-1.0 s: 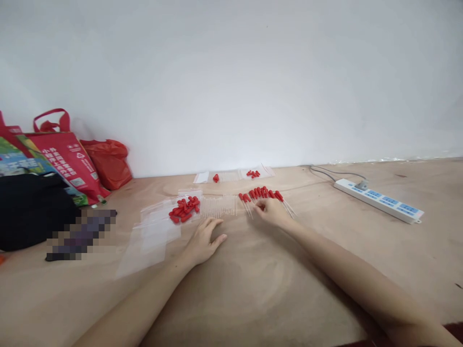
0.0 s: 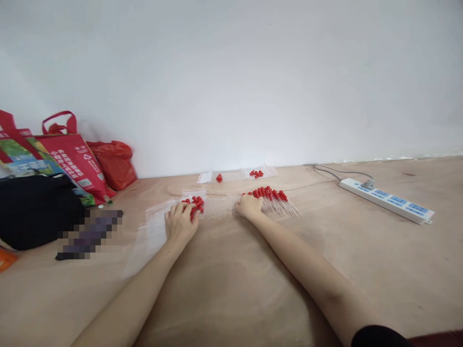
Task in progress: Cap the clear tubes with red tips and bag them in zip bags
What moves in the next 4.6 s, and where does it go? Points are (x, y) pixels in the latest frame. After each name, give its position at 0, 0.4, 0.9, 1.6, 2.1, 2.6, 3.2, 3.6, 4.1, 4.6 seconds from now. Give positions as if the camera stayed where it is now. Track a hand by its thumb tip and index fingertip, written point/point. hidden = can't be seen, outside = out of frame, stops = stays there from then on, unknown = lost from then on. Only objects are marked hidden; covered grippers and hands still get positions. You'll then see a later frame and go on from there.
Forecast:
red rubber tip: hidden (184, 209) (200, 207) (233, 228) (233, 233) (236, 240) (241, 222) (255, 195) hidden hidden
clear tube: hidden hidden (263, 214) (248, 228) (246, 233) (249, 237) (253, 227) hidden hidden hidden
left hand: (198, 212)/(197, 207) (185, 210)/(187, 206) (202, 211)/(206, 208) (234, 229)/(238, 224) (237, 233)/(240, 236) (241, 241)/(243, 244) (234, 234)/(235, 223) (231, 236)/(234, 229) (223, 227)/(224, 223) (187, 210)/(191, 203)
right hand: (240, 202)/(242, 205) (240, 202)/(241, 205) (265, 217)/(260, 215) (256, 233)/(251, 232) (255, 234)/(247, 235) (255, 238)/(251, 241) (256, 227)/(254, 229) (256, 197)/(258, 195) (239, 200)/(244, 202) (238, 203)/(239, 205)

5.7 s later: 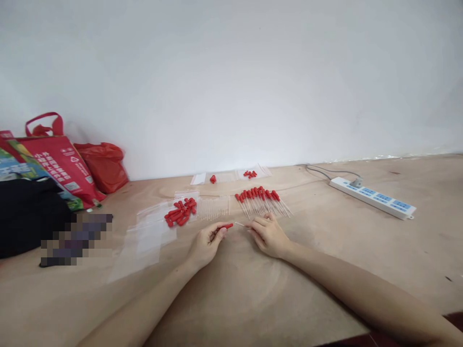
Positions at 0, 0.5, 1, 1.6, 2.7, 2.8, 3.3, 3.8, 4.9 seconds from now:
red rubber tip: (226, 227) (223, 233) (224, 241) (227, 247) (249, 196) (248, 196) hidden hidden hidden
clear tube: (242, 226) (238, 233) (239, 236) (240, 242) hidden hidden hidden hidden hidden
red rubber tip: hidden hidden hidden hidden hidden hidden hidden (181, 221) (225, 235)
left hand: (226, 230)/(230, 226) (228, 233)/(232, 234) (230, 240)/(233, 244) (234, 246)/(236, 249) (224, 237)/(227, 233) (224, 237)/(226, 233) (206, 223)/(206, 224) (186, 218)/(183, 221) (228, 235)/(231, 237)
right hand: (251, 231)/(245, 230) (246, 237)/(240, 237) (256, 235)/(238, 233) (247, 242)/(246, 247) (249, 200)/(250, 200) (248, 201)/(251, 200) (230, 204)/(234, 207) (229, 203)/(232, 204) (248, 240)/(238, 237)

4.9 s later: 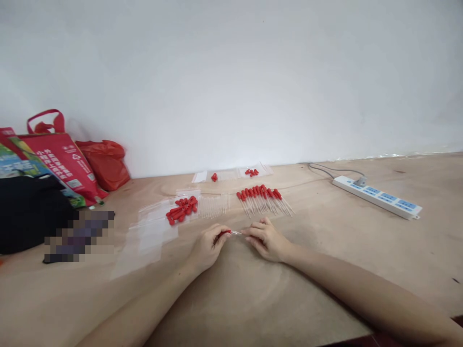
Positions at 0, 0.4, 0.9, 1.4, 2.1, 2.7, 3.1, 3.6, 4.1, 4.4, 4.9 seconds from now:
red rubber tip: (226, 233) (228, 241) (228, 245) (243, 200) (245, 194) hidden hidden hidden hidden hidden hidden
clear tube: (239, 234) (241, 237) (240, 242) (253, 207) hidden hidden hidden hidden hidden hidden hidden
red rubber tip: hidden hidden hidden hidden hidden (177, 216) (183, 210) (225, 230) (227, 235) (229, 239) (228, 241)
clear tube: hidden hidden hidden hidden hidden hidden (236, 205) (241, 228) (239, 234) stops
left hand: (229, 233)/(232, 236) (232, 242)/(234, 246) (235, 245)/(235, 249) (227, 239)/(230, 226) (226, 237)/(229, 230) (182, 214)/(181, 214) (188, 210)/(188, 211) (229, 232)/(231, 231) (229, 235)/(233, 237) (231, 239)/(235, 241) (232, 241)/(234, 243)
right hand: (249, 239)/(239, 236) (251, 236)/(244, 238) (245, 241)/(246, 249) (255, 211)/(253, 214) (242, 195)/(246, 196) (231, 202)/(233, 203) (237, 205)/(238, 206) (252, 232)/(245, 230) (250, 235)/(240, 234) (255, 232)/(241, 233) (251, 236)/(245, 238)

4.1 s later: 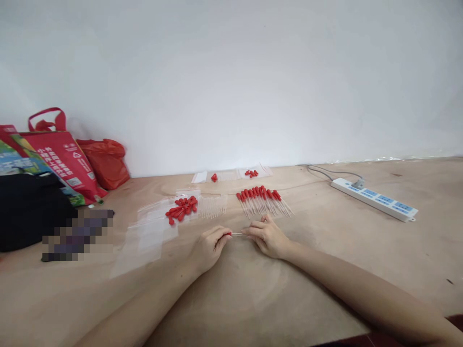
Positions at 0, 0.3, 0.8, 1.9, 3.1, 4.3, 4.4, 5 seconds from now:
red rubber tip: (226, 235) (228, 239) (228, 241) (234, 201) hidden hidden hidden hidden
clear tube: (239, 234) (240, 235) (240, 238) (243, 208) hidden hidden hidden hidden
red rubber tip: hidden hidden hidden hidden (181, 213) (218, 231) (218, 235) (224, 238)
left hand: (229, 235)/(233, 237) (231, 239)/(235, 241) (232, 241)/(234, 243) (200, 217)/(199, 208) (185, 211)/(185, 212) (213, 232)/(222, 230) (215, 238)/(227, 236) (232, 243)/(223, 236)
right hand: (250, 235)/(240, 234) (254, 232)/(241, 233) (251, 236)/(244, 239) (242, 212)/(242, 218) (225, 202)/(227, 204) (255, 226)/(251, 224) (254, 227)/(249, 224) (251, 233)/(248, 233)

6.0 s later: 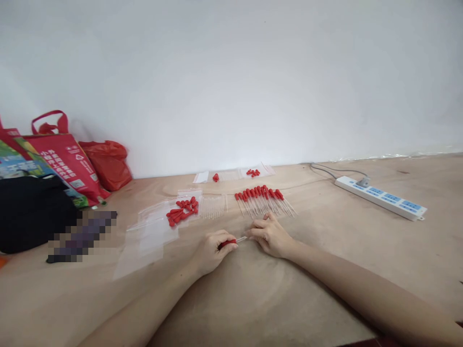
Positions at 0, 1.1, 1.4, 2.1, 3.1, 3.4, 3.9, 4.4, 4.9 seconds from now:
red rubber tip: (228, 243) (226, 238) (229, 232) (230, 238) (241, 197) hidden hidden hidden hidden
pile of red rubber tips: (183, 211) (183, 211) (183, 211) (183, 211) (183, 211) (183, 211) (195, 205) (211, 209) (216, 208)
stack of clear zip bags: (146, 238) (146, 238) (146, 238) (146, 238) (146, 238) (146, 238) (153, 228) (166, 230) (171, 234)
left hand: (236, 244)/(238, 247) (239, 247)/(236, 235) (231, 237)/(234, 233) (234, 240)/(237, 241) (226, 238)/(230, 228) (202, 217)/(201, 209) (200, 208)/(199, 202) (215, 212)/(213, 204) (217, 206)/(218, 207)
right hand: (253, 235)/(245, 238) (240, 235)/(245, 246) (247, 233)/(247, 234) (246, 235)/(246, 240) (241, 201)/(242, 201) (228, 202)/(229, 201) (232, 208)/(232, 209) (253, 226)/(248, 226) (249, 221)/(250, 216)

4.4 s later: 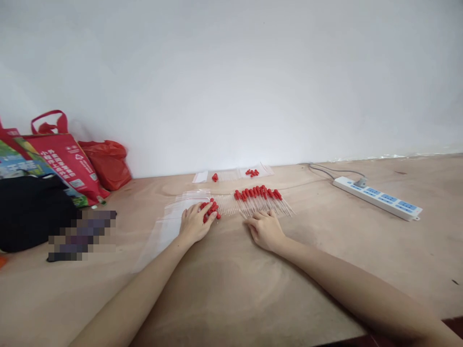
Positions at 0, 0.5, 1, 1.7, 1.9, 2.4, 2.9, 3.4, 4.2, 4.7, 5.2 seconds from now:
red rubber tip: hidden (214, 206) (222, 224) (228, 228) (227, 226) (227, 233) (227, 236) (235, 213) (238, 196) hidden hidden
clear tube: (246, 221) (245, 217) (250, 220) (241, 227) (241, 227) (239, 232) (239, 234) (247, 217) hidden hidden hidden
pile of red rubber tips: (209, 209) (214, 209) (206, 218) stops
left hand: (214, 212)/(212, 204) (216, 206)/(217, 207) (227, 227)/(227, 223) (232, 234)/(226, 230) (233, 232)/(231, 226) (232, 234)/(235, 235) (233, 237)/(235, 239) (225, 223)/(225, 216) (212, 218)/(214, 213) (212, 217)/(213, 214) (213, 219)/(221, 215)
right hand: (251, 226)/(247, 226) (248, 221)/(249, 216) (253, 223)/(249, 223) (247, 231)/(243, 230) (245, 233)/(242, 231) (244, 234)/(240, 233) (242, 234)/(239, 237) (251, 219)/(247, 218) (241, 200)/(242, 202) (238, 203)/(237, 203) (251, 211)/(251, 211)

